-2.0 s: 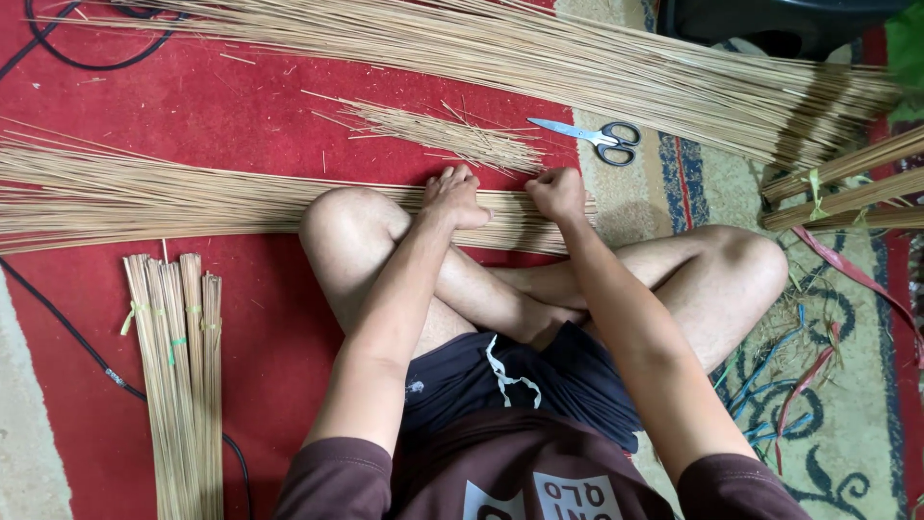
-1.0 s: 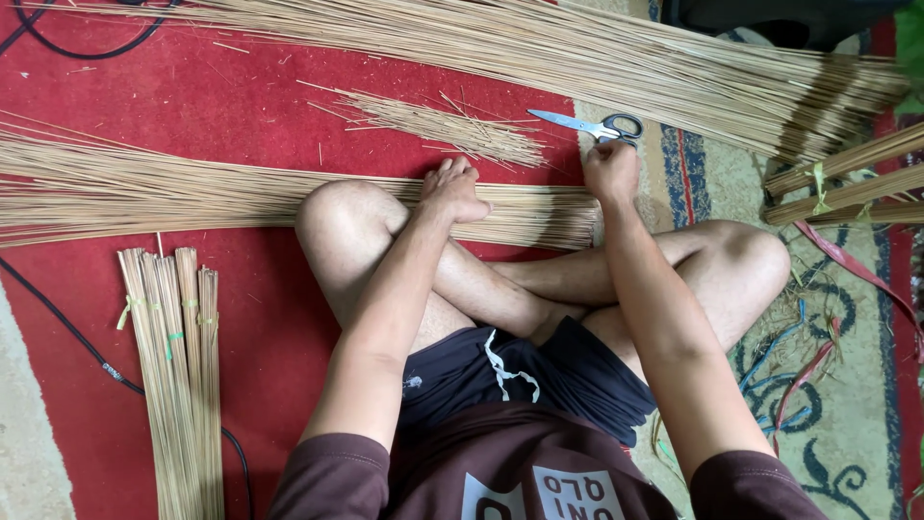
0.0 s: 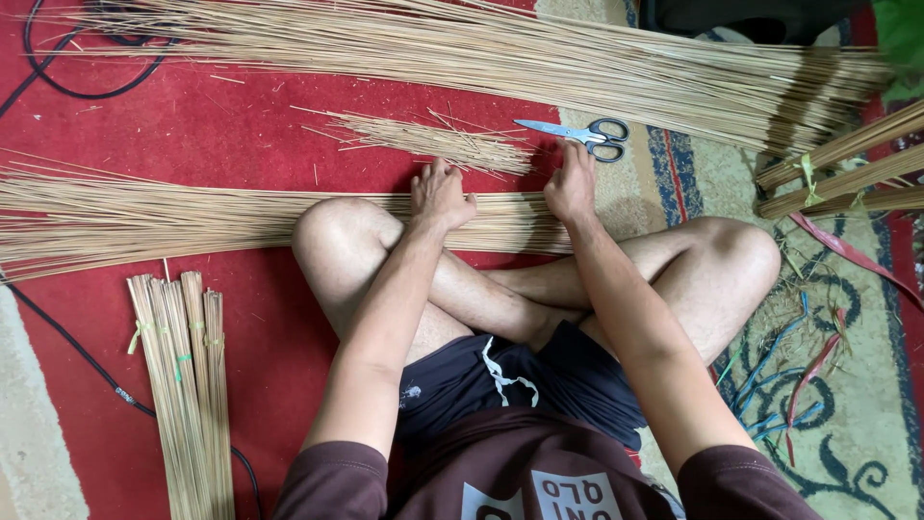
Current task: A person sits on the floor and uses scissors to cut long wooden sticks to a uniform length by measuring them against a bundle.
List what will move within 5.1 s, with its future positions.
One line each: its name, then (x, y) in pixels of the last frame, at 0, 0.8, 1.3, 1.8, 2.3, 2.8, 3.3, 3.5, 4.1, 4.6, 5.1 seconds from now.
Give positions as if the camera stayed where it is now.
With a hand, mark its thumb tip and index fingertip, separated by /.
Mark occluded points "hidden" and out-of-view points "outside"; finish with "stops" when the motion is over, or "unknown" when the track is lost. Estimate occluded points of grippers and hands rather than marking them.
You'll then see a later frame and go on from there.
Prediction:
right hand: (559, 176)/(557, 141) (490, 172)/(504, 135) (497, 169)/(518, 123) (498, 178)/(514, 132) (479, 174)/(488, 128) (459, 166)/(449, 121) (462, 150)/(452, 113) (458, 144)/(443, 116) (460, 143)/(459, 110) (473, 150)/(468, 129) (550, 129)/(544, 98)

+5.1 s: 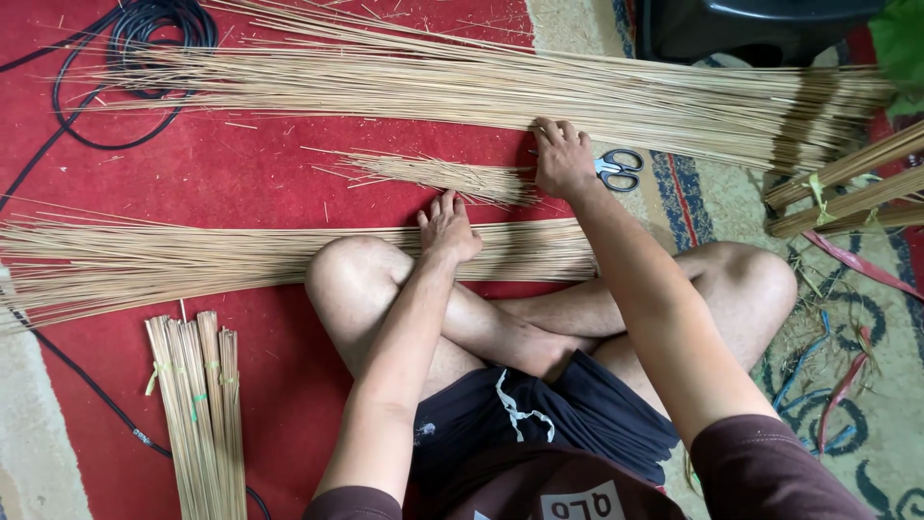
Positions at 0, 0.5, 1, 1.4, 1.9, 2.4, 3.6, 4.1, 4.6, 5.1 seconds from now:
long thin wooden stick: hidden (539, 133) (460, 191) (479, 194) (433, 196) (385, 207) (320, 203) (319, 217) (319, 219) hidden
left hand: (475, 235)/(456, 202) (472, 233)/(454, 202) (477, 204)/(484, 185) (462, 199)/(461, 193) (471, 202)/(465, 199) (471, 215)/(467, 209) (488, 217)/(489, 212) (478, 218)/(479, 216) stops
right hand: (545, 161)/(538, 131) (542, 148)/(529, 141) (493, 199)/(492, 198) (543, 198)/(541, 194) (558, 204)/(557, 201) (558, 215)/(558, 212) (577, 229)/(576, 227) stops

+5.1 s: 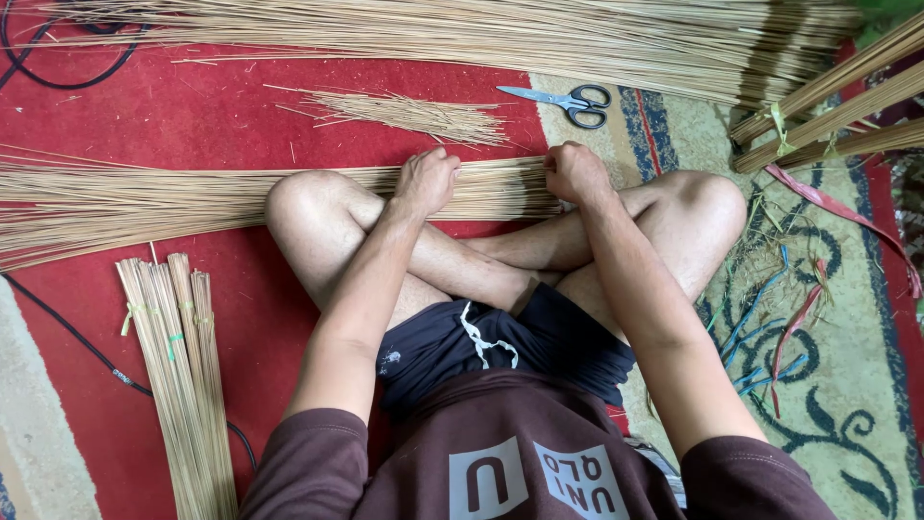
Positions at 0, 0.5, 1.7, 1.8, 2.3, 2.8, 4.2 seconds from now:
long thin wooden stick: hidden hidden hidden hidden (298, 163) (347, 243) (378, 174)
left hand: (454, 173)/(455, 171) (452, 179)/(452, 176) (445, 182)/(451, 169) (446, 177)/(451, 166) (441, 163)/(446, 159) (490, 200)/(492, 208) (518, 175)/(510, 175)
right hand: (550, 171)/(549, 169) (546, 174)/(548, 174) (545, 175)/(548, 166) (544, 175)/(547, 165) (579, 158)/(574, 145) (612, 154)/(630, 129) (553, 182)/(557, 178)

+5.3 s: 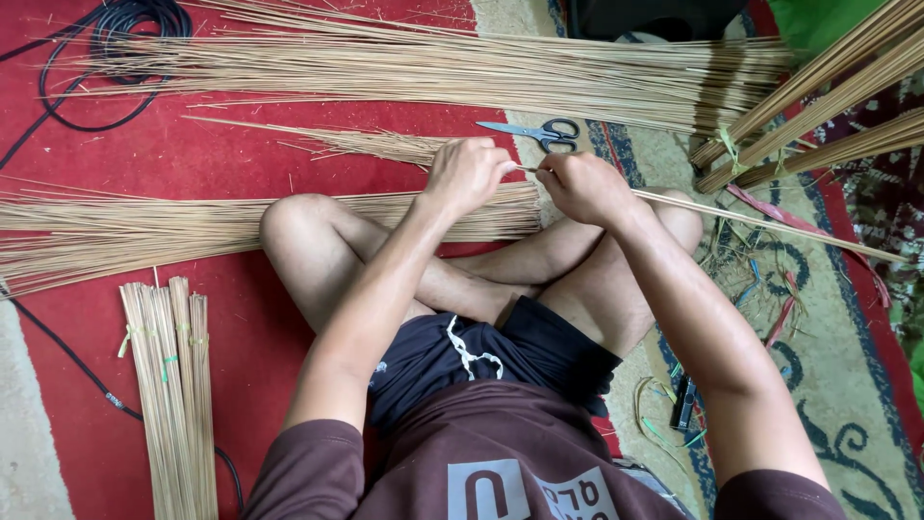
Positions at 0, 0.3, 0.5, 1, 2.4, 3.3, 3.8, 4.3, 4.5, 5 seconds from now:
black-handled scissors: (539, 133) (539, 133) (539, 133) (539, 133) (539, 133) (533, 138) (479, 146) stops
long thin wooden stick: (546, 172) (578, 174) (608, 194) (631, 213) (539, 238) (545, 290) (551, 297) (550, 298) (553, 301) (546, 309)
left hand: (507, 164)/(502, 169) (461, 158)/(457, 161) (489, 174)/(487, 181) (482, 162)/(478, 169) (398, 139)/(403, 123) (420, 162)/(428, 157) (425, 165)/(433, 159) (431, 170)/(440, 166) (434, 174)/(444, 172) (437, 177)/(448, 178)
right hand: (545, 180)/(549, 180) (579, 178)/(583, 182) (554, 188)/(557, 194) (576, 196)/(581, 213) (485, 197)/(479, 204) (548, 153)/(560, 144) (481, 155)/(502, 152) (468, 157)/(497, 143) (463, 161)/(501, 142) (474, 161)/(504, 145)

